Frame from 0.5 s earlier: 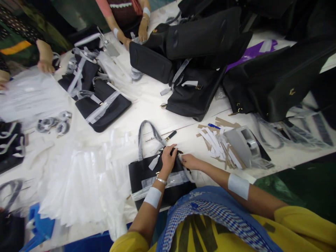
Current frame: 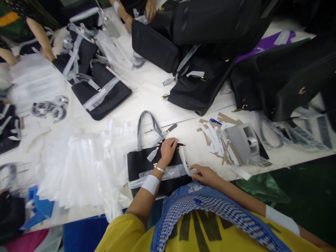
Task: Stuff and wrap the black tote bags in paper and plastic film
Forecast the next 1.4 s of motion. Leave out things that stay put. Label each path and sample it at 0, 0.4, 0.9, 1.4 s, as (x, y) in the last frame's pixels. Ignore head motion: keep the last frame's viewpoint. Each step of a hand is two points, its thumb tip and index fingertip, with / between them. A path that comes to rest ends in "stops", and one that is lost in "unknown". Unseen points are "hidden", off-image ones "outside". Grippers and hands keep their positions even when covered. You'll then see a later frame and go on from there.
black tote bag with film-wrapped handles: (158, 172) (157, 170) (173, 164) (177, 165)
white foam strip: (184, 161) (185, 160) (195, 149) (195, 149)
left hand: (177, 141)/(177, 139) (170, 171)/(173, 163) (184, 167)/(183, 156) (183, 166)/(184, 155)
right hand: (191, 175)/(190, 170) (186, 175)/(188, 170) (203, 161)/(204, 157) (204, 164)/(204, 156)

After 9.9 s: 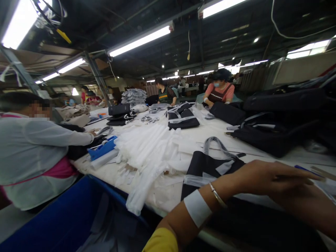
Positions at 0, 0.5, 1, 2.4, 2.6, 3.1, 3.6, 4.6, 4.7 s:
black tote bag with film-wrapped handles: (234, 203) (232, 186) (230, 186) (225, 179) (228, 180) (228, 180) (231, 181) (232, 184) (232, 186)
white foam strip: (180, 166) (183, 158) (182, 158) (185, 150) (188, 149) (196, 147) (195, 149) (194, 151) (199, 151)
right hand: (260, 178)/(248, 173) (207, 167)/(202, 162) (208, 166)/(203, 160) (193, 172)/(191, 165) (193, 173)/(194, 166) (193, 168)/(196, 164) (194, 166)/(198, 163) (195, 166)/(199, 164) (198, 167)/(200, 166)

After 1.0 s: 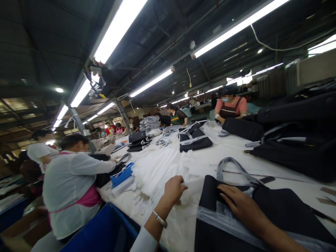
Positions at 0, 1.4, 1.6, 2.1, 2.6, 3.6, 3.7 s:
black tote bag with film-wrapped handles: (257, 224) (250, 214) (253, 215) (254, 214) (256, 216) (258, 221) (258, 223)
white foam strip: (192, 185) (194, 175) (197, 174) (204, 171) (204, 173) (203, 176) (208, 176)
left hand: (186, 187)/(183, 183) (200, 187)/(197, 183) (203, 187)/(198, 184) (210, 189)/(207, 187) (206, 196)/(204, 191) (202, 194)/(200, 185) (205, 195)/(206, 189)
right hand: (222, 194)/(216, 187) (205, 202)/(202, 193) (205, 203)/(206, 194) (204, 197)/(207, 192) (204, 195)/(208, 191) (205, 195)/(210, 192) (209, 195)/(212, 194)

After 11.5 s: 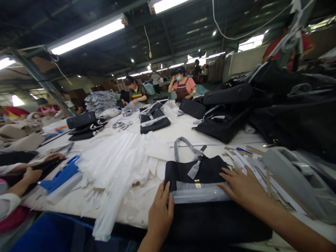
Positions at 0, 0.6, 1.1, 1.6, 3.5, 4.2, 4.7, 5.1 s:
black tote bag with film-wrapped handles: (210, 200) (204, 185) (198, 162) (205, 151) hidden hidden hidden (195, 160)
coiled strap in plastic film: hidden hidden hidden hidden (183, 120) (190, 125) (190, 138) (192, 136)
coiled strap in plastic film: hidden hidden hidden (180, 106) (184, 119) (191, 122) (181, 134) (182, 134)
coiled strap in plastic film: hidden hidden hidden hidden hidden (186, 113) (178, 123) (177, 129)
left hand: (170, 197)/(169, 183) (175, 171)/(173, 175) (187, 133)/(187, 135) (181, 134)/(183, 133) (179, 136)/(181, 133) (178, 137)/(181, 133) (172, 133)/(175, 133) (171, 131)/(171, 133)
right hand: (219, 182)/(218, 176) (177, 162)/(172, 161) (180, 165)/(172, 160) (179, 159)/(175, 157) (182, 113)/(183, 117) (186, 113)/(187, 112) (183, 131)/(180, 128) (194, 128)/(194, 130)

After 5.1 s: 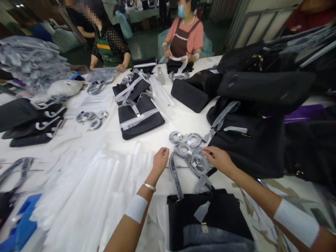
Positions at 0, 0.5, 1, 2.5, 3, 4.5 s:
black tote bag with film-wrapped handles: (210, 225) (217, 251) outside hidden hidden outside
left hand: (168, 150)/(169, 149) (180, 164)/(175, 161) (206, 200)/(197, 195) (201, 238)/(202, 219) outside unknown
right hand: (203, 152)/(201, 149) (206, 189)/(204, 178) (237, 214)/(225, 197) unknown

